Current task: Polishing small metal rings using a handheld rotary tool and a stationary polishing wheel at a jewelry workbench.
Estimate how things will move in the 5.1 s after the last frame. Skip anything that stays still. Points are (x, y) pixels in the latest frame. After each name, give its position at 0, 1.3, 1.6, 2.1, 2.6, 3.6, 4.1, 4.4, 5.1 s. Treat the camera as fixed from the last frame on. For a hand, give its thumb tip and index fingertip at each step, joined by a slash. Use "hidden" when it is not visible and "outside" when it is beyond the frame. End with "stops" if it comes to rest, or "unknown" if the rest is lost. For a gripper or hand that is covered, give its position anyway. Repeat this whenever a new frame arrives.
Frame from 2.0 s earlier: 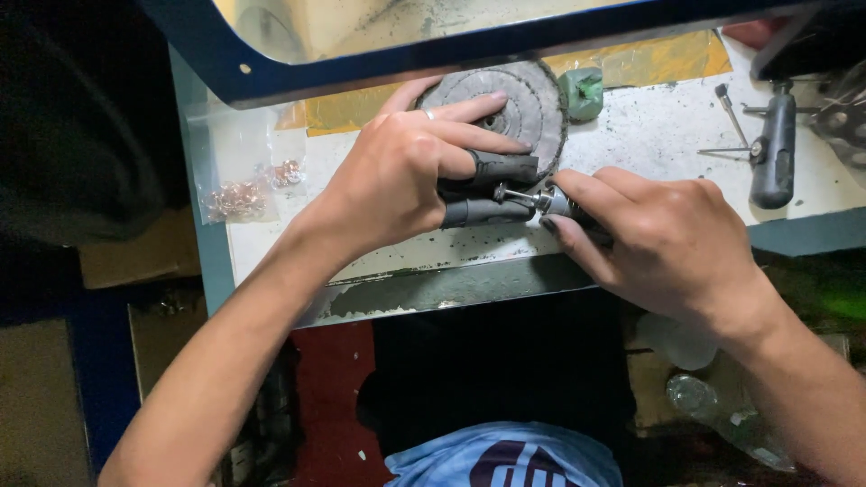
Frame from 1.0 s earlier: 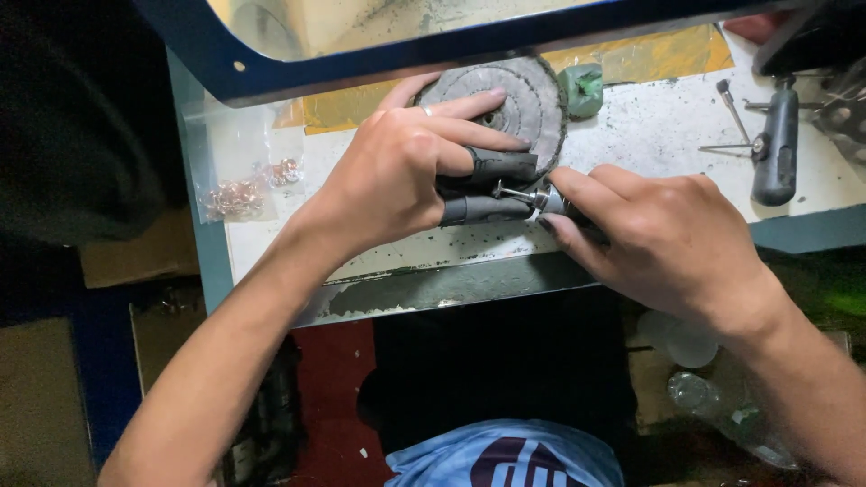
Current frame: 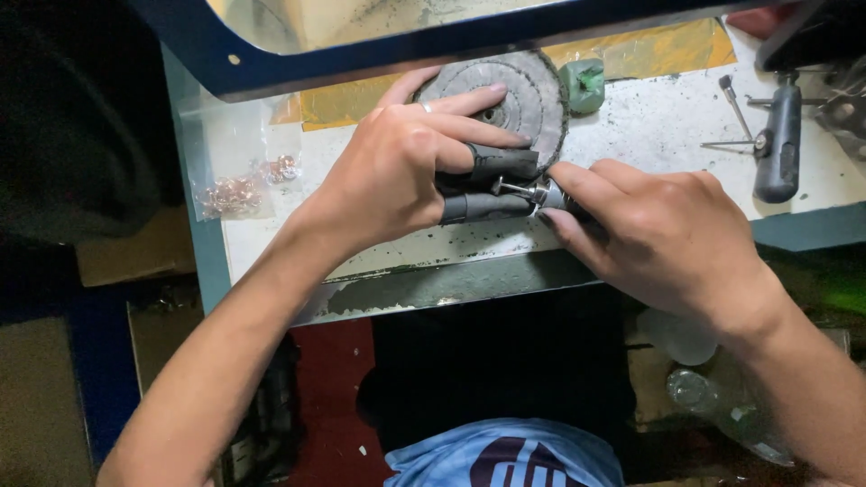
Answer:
handheld rotary tool: (563, 198) (584, 208) (642, 198) (638, 198) (640, 197) (664, 284) (690, 341) hidden hidden
pair of dark finger guards: (487, 184) (489, 185) (493, 187) (501, 209) (478, 231) (484, 380) (398, 328) (427, 334) (418, 334)
thin metal ring: hidden (499, 184) (495, 190) (499, 216) (523, 211) stops
left hand: (473, 186)/(468, 200) (448, 180)/(463, 204) (482, 171)/(495, 195) (445, 182)/(443, 227) (422, 215)/(419, 247) (499, 376)/(483, 380) (398, 312)/(394, 305) (429, 328)/(420, 315) (419, 328)/(413, 316)
right hand: (556, 218)/(557, 167) (575, 227)/(579, 180) (627, 209)/(639, 171) (617, 211)/(635, 168) (620, 208)/(634, 168) (654, 307)/(650, 250) (681, 348)/(702, 336) (685, 297)/(685, 287) (616, 273)/(636, 236)

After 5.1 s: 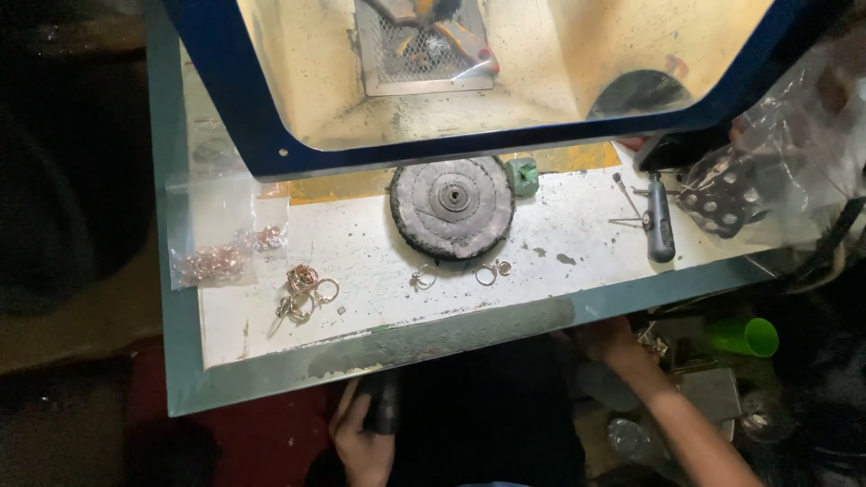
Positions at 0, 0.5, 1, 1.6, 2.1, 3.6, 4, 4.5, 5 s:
pair of dark finger guards: (383, 403) (395, 392) (382, 392) (394, 388) (438, 380) (504, 401) (577, 400) (607, 207) (596, 196)
left hand: (384, 396)/(377, 385) (395, 379)/(396, 387) (384, 376)/(383, 361) (395, 374)/(400, 362) (438, 371)/(424, 370) (497, 414)/(461, 371) (574, 444)/(570, 382) (464, 441)/(486, 391) (422, 401)/(424, 370)
right hand: (555, 331)/(567, 298) (564, 328)/(570, 305) (593, 342)/(591, 336) (511, 427)/(493, 438) (653, 433)/(566, 471) (504, 395)/(494, 387) (584, 398)/(566, 365) (574, 222)/(624, 173) (807, 321)/(790, 288)

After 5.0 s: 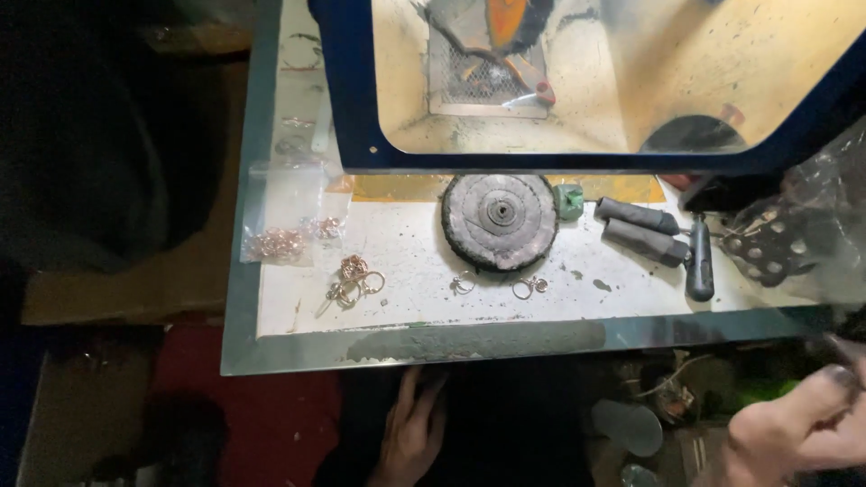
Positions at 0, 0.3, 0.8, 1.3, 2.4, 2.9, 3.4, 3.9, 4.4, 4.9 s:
grey cloth buffing wheel: (499, 219) (499, 219) (499, 219) (499, 219) (499, 219) (499, 219) (499, 219) (499, 219) (498, 216) (562, 194)
clear plastic bags of rose-gold parts: (284, 222) (284, 222) (284, 222) (284, 222) (270, 163) (296, 121) (303, 194) stops
left hand: (438, 405)/(444, 375) (425, 391)/(431, 363) (408, 390)/(420, 366) (391, 421)/(414, 411) (219, 203)/(243, 184) (266, 172)/(255, 135) (322, 234)/(282, 182) (360, 308)/(354, 251) (388, 305)/(375, 234) (371, 278)/(368, 241)
right hand: (846, 369)/(830, 337) (775, 386)/(788, 383) (725, 283)/(732, 280) (760, 265)/(753, 277) (740, 291)/(735, 336) unknown

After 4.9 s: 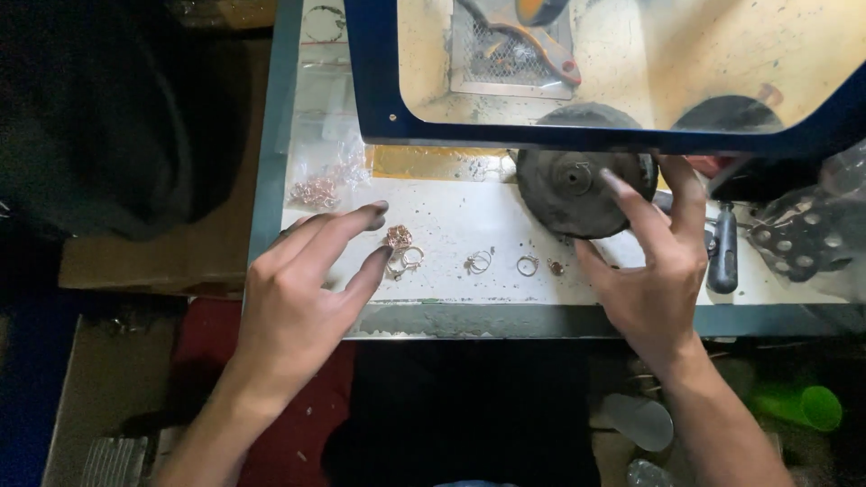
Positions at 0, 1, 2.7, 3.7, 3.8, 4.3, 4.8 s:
grey cloth buffing wheel: (585, 176) (523, 169) hidden hidden hidden hidden hidden
pile of rose-gold rings: (401, 252) (401, 252) (401, 252) (409, 243) (432, 242) (467, 243) (478, 199)
thin metal ring: (526, 265) (526, 265) (526, 265) (526, 265) (526, 265) (518, 263) (508, 201)
left hand: (385, 252)/(384, 214) (320, 273)/(322, 254) (370, 277)/(367, 244) (404, 258)/(401, 213) (426, 255)/(425, 207) (460, 284)/(449, 213) (477, 229)/(481, 179)
right hand: (585, 230)/(607, 176) (568, 188)/(555, 211) outside/(849, 205) (607, 186)/(604, 123) (600, 224)/(607, 149) (526, 285)/(526, 245) (525, 203)/(520, 175)

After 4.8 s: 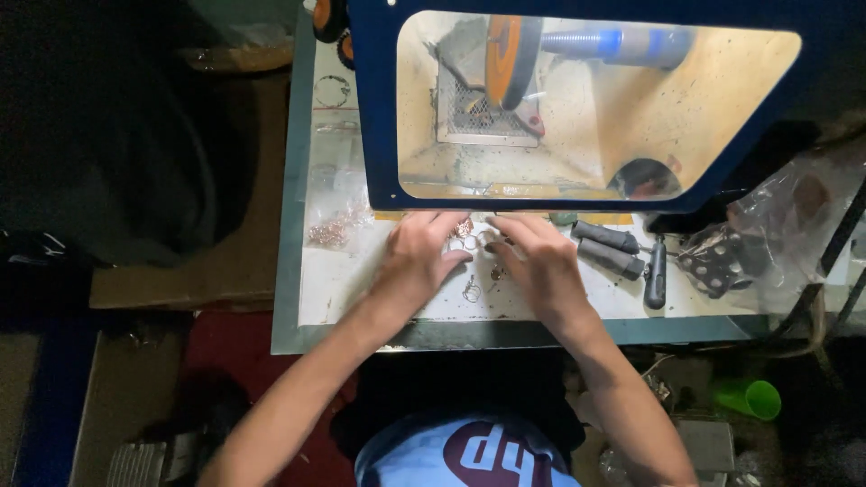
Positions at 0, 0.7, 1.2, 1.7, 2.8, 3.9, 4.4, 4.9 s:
green polishing compound block: (560, 218) (560, 218) (560, 218) hidden (489, 114) (484, 113) (507, 121) (564, 170)
left hand: (462, 260)/(464, 222) (470, 258)/(451, 247) (446, 166)/(459, 161) (454, 137)/(474, 125) (465, 131)/(475, 112) (452, 137)/(473, 113) (472, 151)/(495, 119) (439, 135)/(465, 111)
right hand: (499, 242)/(494, 220) (509, 250)/(512, 245) (563, 256)/(561, 253) (566, 224)/(567, 193) (476, 122)/(520, 81) (478, 119)/(517, 84) (497, 122)/(548, 89) (557, 180)/(565, 150)

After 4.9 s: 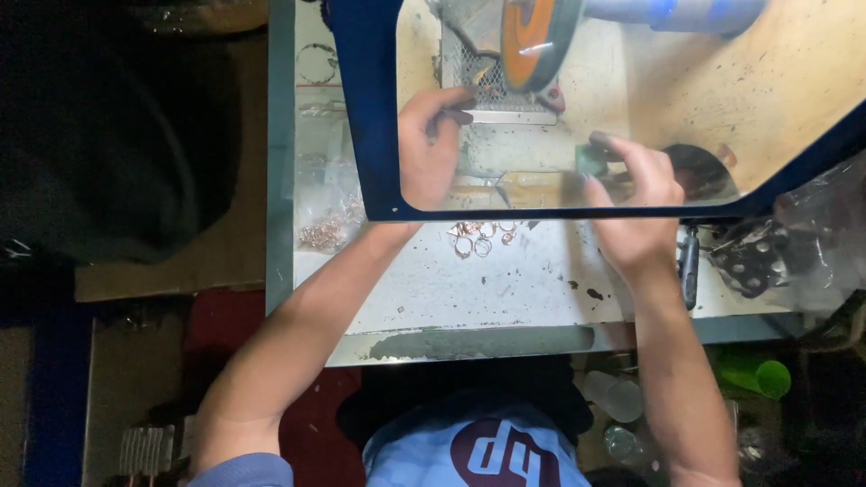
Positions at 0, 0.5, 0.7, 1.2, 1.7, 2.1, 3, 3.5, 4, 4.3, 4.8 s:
green polishing compound block: (591, 160) (605, 182) (610, 190) stops
thin metal ring: (506, 225) (506, 225) (506, 225) hidden hidden hidden (504, 122) (494, 98) (504, 94) (495, 89) (505, 106)
left hand: (444, 119)/(475, 90) (450, 121)/(480, 101) (448, 122)/(476, 102) (438, 122)/(468, 104) (444, 118)/(475, 103) (437, 115)/(467, 94) (493, 123)/(488, 106) (491, 94)/(494, 89) (494, 96)/(493, 83) (489, 104)/(486, 86) (494, 113)/(476, 47)
right hand: (584, 173)/(594, 137) (577, 212)/(577, 189) (536, 228)/(530, 215) (479, 212)/(475, 230) (485, 202)/(475, 195) (461, 240)/(460, 213) (502, 123)/(499, 129) (497, 96)/(491, 105) (503, 93)/(499, 116) (497, 96)/(493, 123) (495, 117)/(494, 116)

